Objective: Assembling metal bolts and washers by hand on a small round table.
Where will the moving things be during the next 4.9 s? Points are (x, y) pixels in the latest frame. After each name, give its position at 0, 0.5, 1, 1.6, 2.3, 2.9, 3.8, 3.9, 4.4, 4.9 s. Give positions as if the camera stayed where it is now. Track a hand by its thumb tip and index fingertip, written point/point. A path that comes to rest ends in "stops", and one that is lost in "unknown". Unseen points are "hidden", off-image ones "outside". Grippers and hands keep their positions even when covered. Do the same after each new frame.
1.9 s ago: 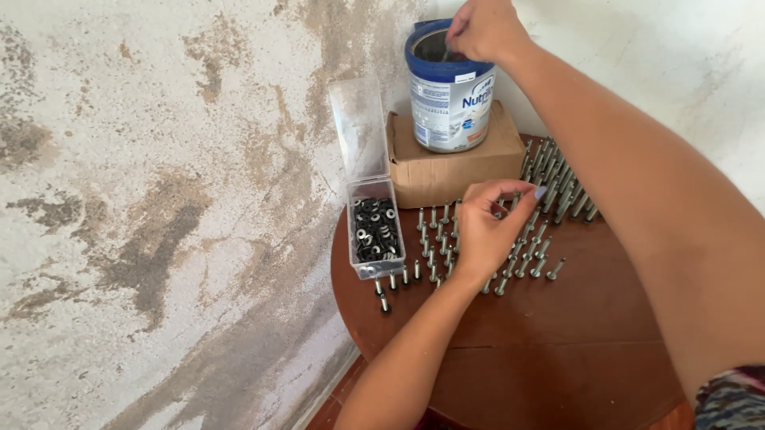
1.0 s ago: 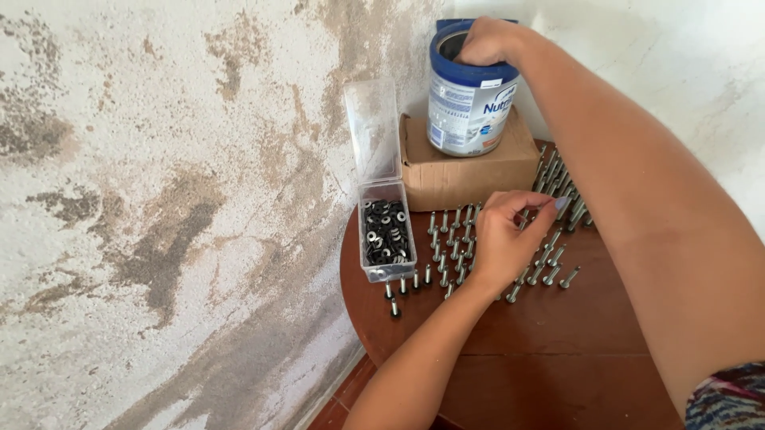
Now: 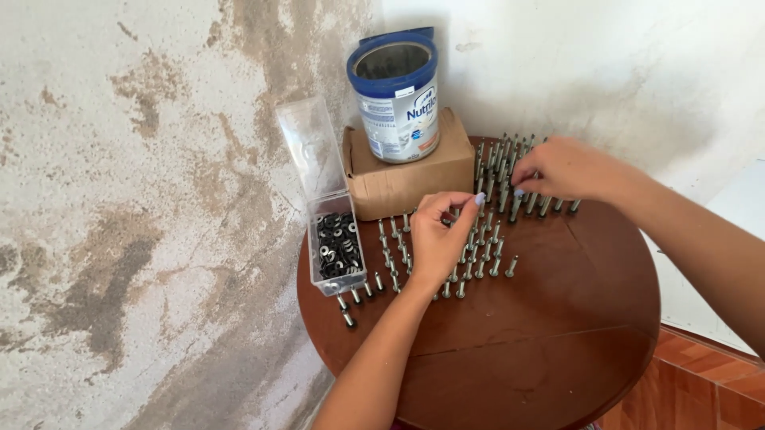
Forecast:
long metal bolt with washer: (515, 205) (515, 209) (518, 177) (442, 182) (446, 186) (457, 188) (478, 203) (482, 205) (483, 206) (478, 202)
left hand: (477, 198)/(478, 202) (476, 197)/(478, 201) (476, 197)/(478, 201) (451, 183)/(463, 176) (446, 180)/(449, 170) (466, 189)/(461, 177) (490, 210)/(485, 188) (490, 211)/(487, 191) (488, 213)/(490, 191) (488, 209)/(484, 185)
right hand: (518, 189)/(516, 187) (519, 198)/(515, 200) (522, 164)/(516, 166) (471, 184)/(467, 177) (462, 202)/(450, 197) (458, 205)/(449, 201) (466, 200)/(465, 190) (473, 199)/(466, 188) (476, 195)/(472, 193) (464, 197)/(478, 197)

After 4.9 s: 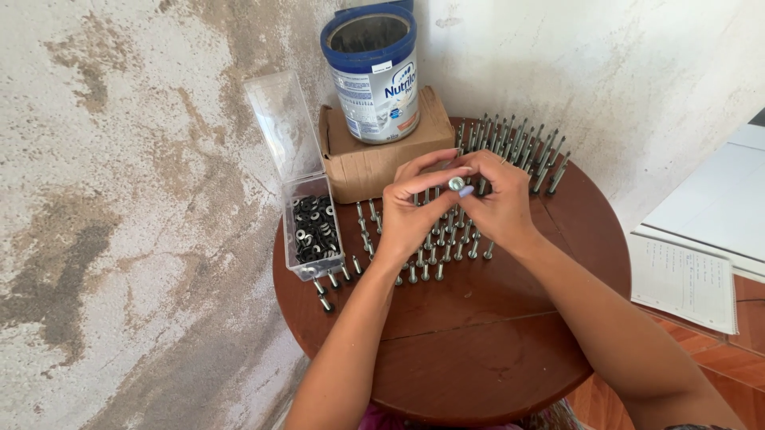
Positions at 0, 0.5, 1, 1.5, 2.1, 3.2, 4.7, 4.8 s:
long metal bolt with washer: (457, 184) (439, 168) (431, 167) (434, 169) (433, 172) (375, 20) hidden hidden
left hand: (467, 192)/(463, 167) (453, 174)/(446, 160) (446, 169)/(439, 158) (445, 172)/(437, 160) (445, 168)/(437, 157) (503, 223)/(506, 214) (492, 223)/(494, 218) (491, 222)/(493, 218)
right hand: (443, 180)/(458, 180) (432, 194)/(441, 185) (435, 188)/(428, 177) (433, 197)/(431, 188) (434, 194)/(440, 184) (382, 3)/(387, 3) (426, 74)/(439, 95) (464, 111)/(467, 115)

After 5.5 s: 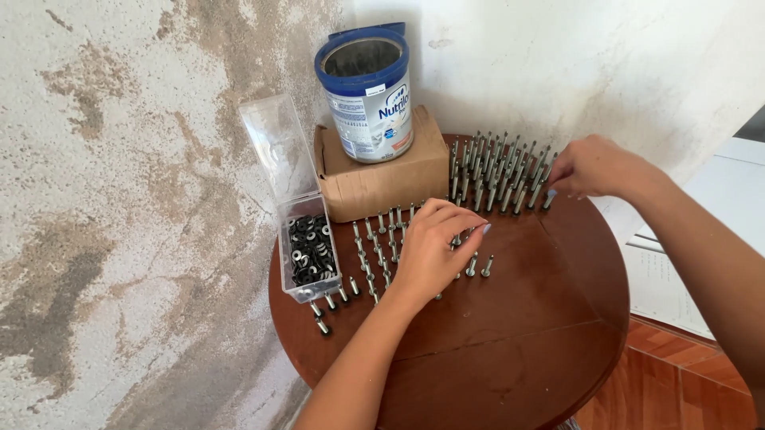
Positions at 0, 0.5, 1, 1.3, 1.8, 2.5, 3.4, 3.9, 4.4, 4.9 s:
long metal bolt with washer: (551, 196) (565, 195) (443, 167) (428, 185) (427, 185) (429, 187) (459, 204) (442, 192) (431, 188) (431, 187)
left hand: (482, 228)/(485, 224) (481, 229)/(485, 223) (442, 194)/(445, 175) (436, 190)/(434, 168) (436, 189)/(430, 172) (437, 192)/(433, 176) (459, 204)/(462, 188) (447, 199)/(442, 182) (440, 192)/(434, 179) (437, 192)/(431, 177)
right hand: (553, 190)/(552, 195) (570, 189)/(569, 203) (450, 168)/(447, 160) (432, 199)/(429, 184) (424, 210)/(421, 204) (426, 210)/(431, 207) (456, 191)/(454, 188) (428, 214)/(438, 208) (429, 208)/(415, 206) (428, 212)/(425, 210)

